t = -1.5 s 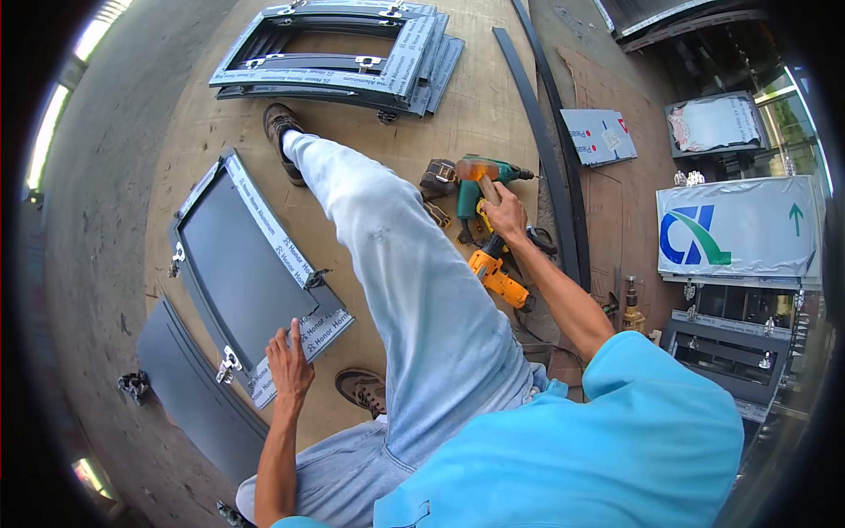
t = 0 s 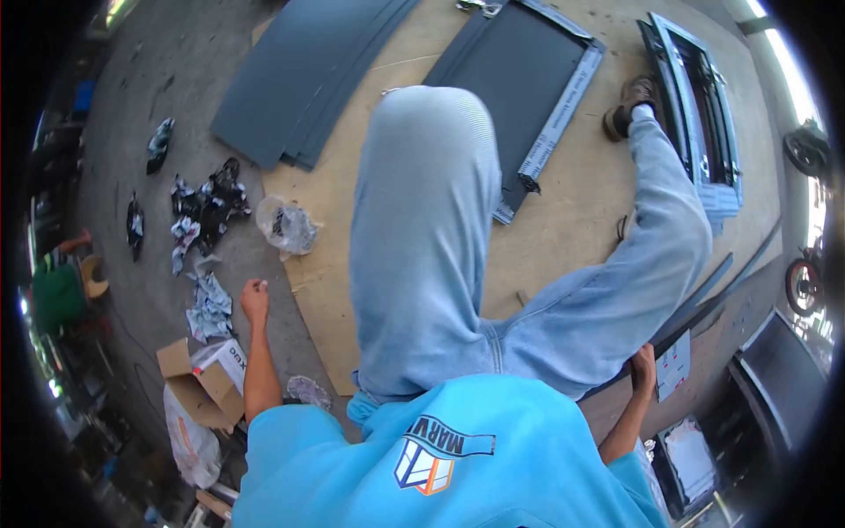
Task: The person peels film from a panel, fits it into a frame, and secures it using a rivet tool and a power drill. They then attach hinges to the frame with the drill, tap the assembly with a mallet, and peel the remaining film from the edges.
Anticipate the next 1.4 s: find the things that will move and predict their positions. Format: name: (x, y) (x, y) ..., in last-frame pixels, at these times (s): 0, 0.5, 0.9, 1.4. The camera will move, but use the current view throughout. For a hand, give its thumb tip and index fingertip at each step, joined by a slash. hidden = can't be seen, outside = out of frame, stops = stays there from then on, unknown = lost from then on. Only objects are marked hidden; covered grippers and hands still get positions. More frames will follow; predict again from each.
yellow hand rivet tool: hidden (801, 380) (687, 245) (647, 204)
left hand: (264, 281)/(258, 279) (287, 218)/(279, 212) (268, 219)/(264, 217) outside
right hand: (630, 348)/(627, 348) (774, 425)/(791, 379) (705, 287)/(688, 229) (664, 200)/(632, 190)

